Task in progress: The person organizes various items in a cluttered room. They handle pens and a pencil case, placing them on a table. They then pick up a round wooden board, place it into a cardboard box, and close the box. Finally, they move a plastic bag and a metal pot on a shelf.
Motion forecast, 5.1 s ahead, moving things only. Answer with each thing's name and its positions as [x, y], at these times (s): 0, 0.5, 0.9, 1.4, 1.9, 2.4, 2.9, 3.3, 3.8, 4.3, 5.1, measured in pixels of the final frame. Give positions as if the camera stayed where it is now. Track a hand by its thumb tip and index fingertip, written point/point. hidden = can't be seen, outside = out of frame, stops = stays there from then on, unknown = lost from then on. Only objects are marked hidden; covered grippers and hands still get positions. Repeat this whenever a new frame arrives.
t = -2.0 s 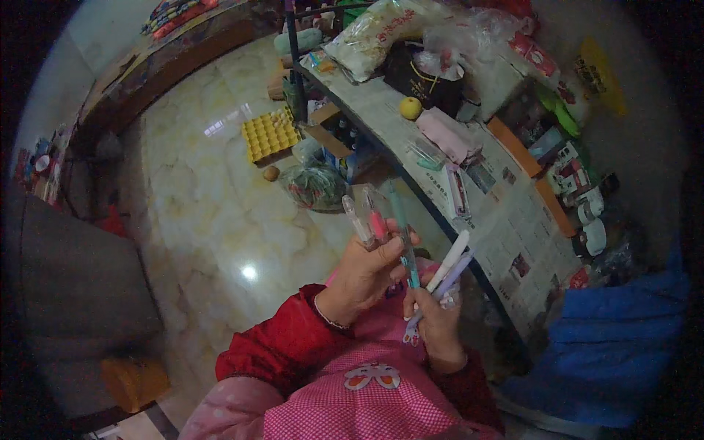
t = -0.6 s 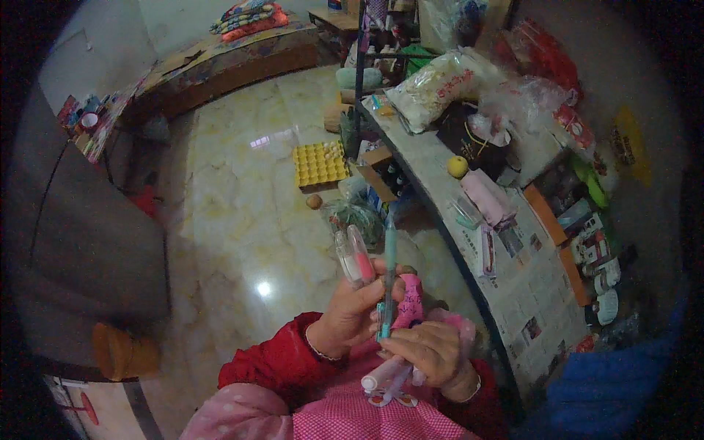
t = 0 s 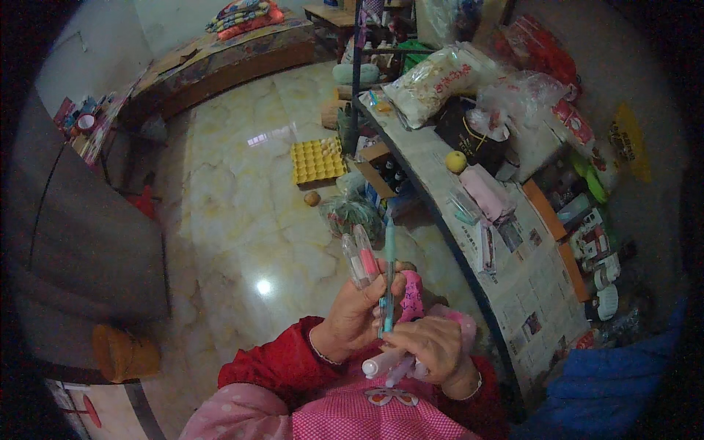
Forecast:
teal pen: [389, 275] [392, 282] [391, 283] [388, 281] [391, 282] [417, 324] [416, 320] [414, 313] [399, 288] [402, 286] [420, 335]
bunch of white and lavender pens: [391, 366] [390, 372] [390, 371] [404, 355] [404, 350] [490, 274] [487, 274] [485, 274] [420, 315] [403, 334] [431, 328]
pair of clear pens with pink and white grips: [364, 264] [365, 269] [365, 270] [355, 267] [359, 264] [398, 295] [397, 294] [396, 286] [378, 267] [382, 269] [407, 296]
left hand: [376, 277]/[394, 268] [380, 283]/[397, 274] [380, 285]/[394, 272] [387, 287]/[388, 266] [388, 284]/[384, 263] [420, 323]/[422, 307] [418, 321]/[417, 308] [418, 305]/[417, 302] [397, 272]/[399, 275] [403, 278]/[403, 275] [426, 318]/[426, 311]
right hand: [389, 357]/[388, 334] [385, 364]/[387, 340] [386, 361]/[388, 341] [393, 361]/[397, 330] [398, 349]/[398, 329] [462, 283]/[461, 269] [458, 287]/[460, 271] [459, 283]/[462, 270] [390, 341]/[407, 318] [394, 341]/[406, 322] [428, 319]/[434, 302]

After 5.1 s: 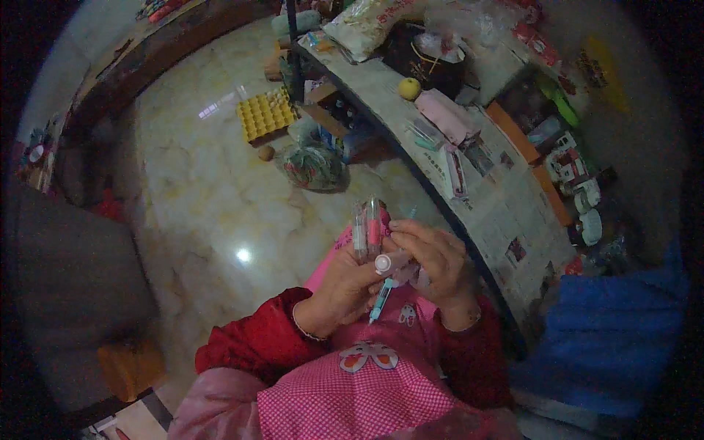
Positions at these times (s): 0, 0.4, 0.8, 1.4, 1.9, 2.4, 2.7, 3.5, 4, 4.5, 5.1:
teal pen: [391, 277] [460, 266] [450, 273] [435, 268] [420, 250] [428, 253] [454, 202] [395, 159] [308, 138] [175, 73] [96, 64]
bunch of white and lavender pens: [401, 267] [454, 255] [441, 259] [426, 257] [411, 251] [423, 260] [455, 201] [393, 159] [304, 140] [173, 76] [94, 65]
pair of clear pens with pink and white grips: [367, 234] [360, 194] [356, 195] [352, 199] [340, 204] [346, 225] [337, 203] [292, 222] [180, 196] [86, 141] [66, 112]
left hand: [394, 257]/[394, 248] [380, 190]/[384, 206] [378, 190]/[376, 204] [376, 193]/[377, 210] [357, 203]/[360, 213] [361, 224]/[359, 236] [348, 202]/[346, 211] [311, 222]/[307, 229] [192, 188]/[193, 201] [92, 130]/[97, 132] [69, 104]/[74, 105]
right hand: [398, 258]/[400, 237] [411, 275]/[423, 263] [388, 277]/[401, 262] [378, 278]/[391, 262] [391, 265]/[384, 263] [425, 251]/[414, 261] [452, 205]/[445, 209] [387, 157]/[386, 170] [299, 143]/[295, 153] [170, 74]/[166, 88] [92, 65]/[90, 74]

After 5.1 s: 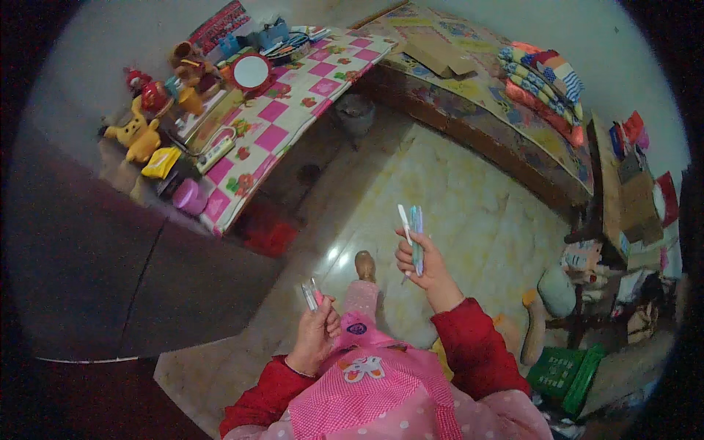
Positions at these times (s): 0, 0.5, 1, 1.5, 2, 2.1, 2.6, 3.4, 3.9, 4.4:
teal pen: [416, 239] [393, 128] hidden hidden hidden hidden hidden hidden hidden hidden
bunch of white and lavender pens: [412, 236] [390, 128] hidden hidden hidden hidden hidden hidden hidden hidden
pair of clear pens with pink and white grips: [315, 297] [316, 169] [343, 159] [346, 111] [346, 145] [357, 162] [349, 277] outside outside outside
left hand: [326, 300]/[332, 302] [325, 168]/[331, 174] [352, 157]/[360, 162] [354, 106]/[353, 110] [357, 141]/[349, 142] [368, 158]/[367, 154] [384, 273]/[389, 267] outside unknown
right hand: [412, 232]/[397, 232] [389, 123]/[382, 127] [361, 103]/[358, 107] [370, 104]/[366, 108] [347, 132]/[342, 150] [349, 142]/[345, 168] [365, 292]/[372, 287] outside outside outside

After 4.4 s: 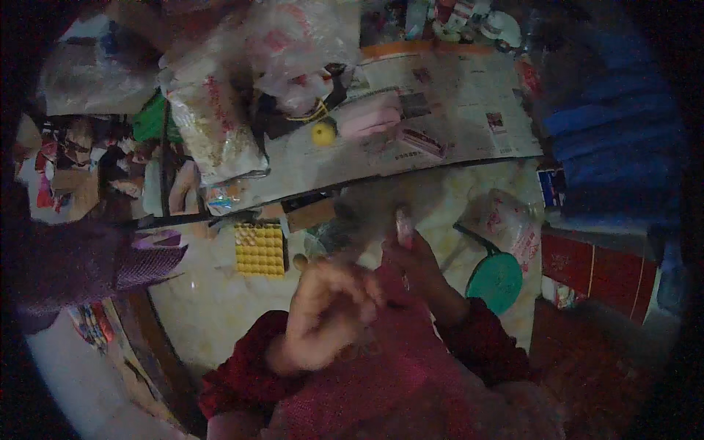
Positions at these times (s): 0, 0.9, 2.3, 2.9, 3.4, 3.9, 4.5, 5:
pair of clear pens with pink and white grips: [405, 231] [373, 251] [393, 256] [382, 283] [375, 279] [393, 298] hidden hidden
pink pencil case: [367, 113] [367, 113] [384, 192] [373, 191] [369, 179] [372, 169] [386, 267] [377, 256]
left hand: [370, 321]/[362, 287] [386, 241]/[394, 252] [392, 225]/[389, 226] [379, 247]/[378, 223] [382, 258]/[379, 263] [410, 266]/[399, 273] [366, 262]/[364, 258] [355, 263]/[355, 254]
right hand: [388, 243]/[390, 231] [400, 149]/[390, 131] [450, 168]/[417, 153] [413, 157]/[385, 155] [416, 124]/[390, 126] [413, 98]/[387, 112] [499, 254]/[487, 280] [454, 215]/[406, 188]

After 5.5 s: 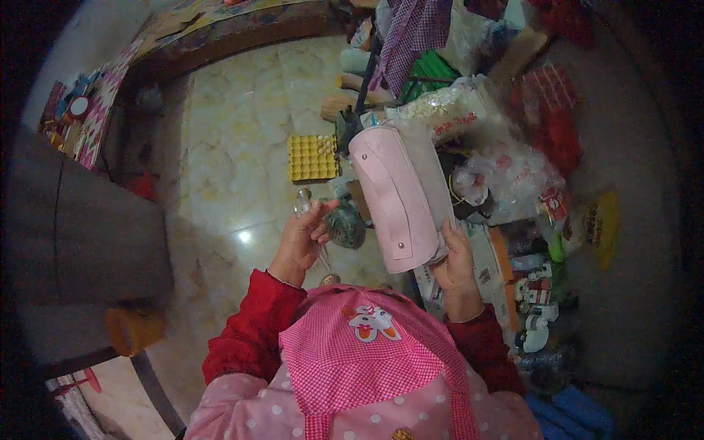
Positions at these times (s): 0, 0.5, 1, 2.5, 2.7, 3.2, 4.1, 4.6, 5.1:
pair of clear pens with pink and white grips: [306, 209] [314, 213] [321, 216] [323, 215] [327, 213] [327, 213] [316, 243] [325, 272] [331, 271]
pink pencil case: [400, 196] [364, 201] [382, 189] [378, 215] [378, 216] [377, 219] [350, 247] [350, 278] [356, 275]
clear plastic case: hidden hidden hidden hidden hidden hidden [430, 245] [430, 245] [442, 233]
left hand: [312, 201]/[324, 204] [336, 214]/[352, 194] [332, 206]/[342, 212] [340, 216]/[346, 215] [344, 216]/[349, 213] [344, 214]/[340, 218] [336, 245]/[335, 241] [341, 277]/[337, 280] [348, 275]/[344, 276]
right hand: [444, 222]/[436, 207] [394, 246]/[413, 213] [405, 242]/[412, 215] [411, 221]/[416, 200] [415, 224]/[419, 202] [406, 224]/[403, 210] [404, 285]/[404, 282] [414, 271]/[430, 257] [428, 250]/[441, 233]

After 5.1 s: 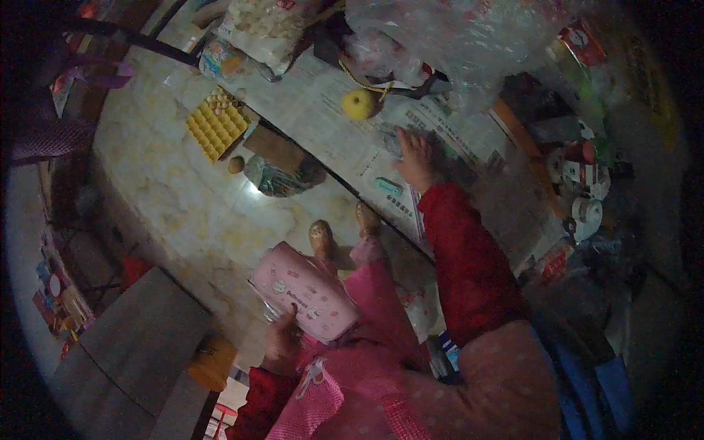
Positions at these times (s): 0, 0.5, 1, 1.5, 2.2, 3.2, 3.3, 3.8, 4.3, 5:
pair of clear pens with pink and white grips: [273, 315] [271, 314] [273, 313] [270, 315] [269, 312] [276, 330] [273, 327] [260, 311] [264, 313] [274, 309]
pink pencil case: [304, 293] [302, 294] [303, 295] [300, 296] [303, 294] [298, 306] [299, 304] [293, 295] [296, 295] [307, 287]
clear plastic case: [396, 142] [340, 114] [319, 117] stops
small teal stapler: [388, 186] [388, 187] [388, 187] [356, 128] [341, 127] stops
long pink pen box: [418, 211] [418, 211] hidden hidden [424, 200] [290, 92] [276, 88] stops
short white marker: hidden hidden hidden hidden hidden hidden hidden [423, 199] [389, 179] [359, 186]
left hand: [291, 305]/[292, 302] [290, 310]/[287, 301] [292, 311]/[293, 304] [290, 312]/[288, 303] [290, 310]/[289, 305] [288, 321]/[291, 316] [290, 322]/[292, 317] [279, 308]/[280, 302] [285, 312]/[287, 301] [293, 307]/[294, 291]
right hand: [394, 163]/[399, 132] [332, 141]/[346, 111] [400, 195]/[401, 182] [358, 139]/[364, 125] [409, 221]/[436, 207] [309, 89]/[293, 73] [304, 104]/[292, 81] [428, 208]/[433, 203] [393, 182]/[390, 172] [350, 204]/[368, 147]

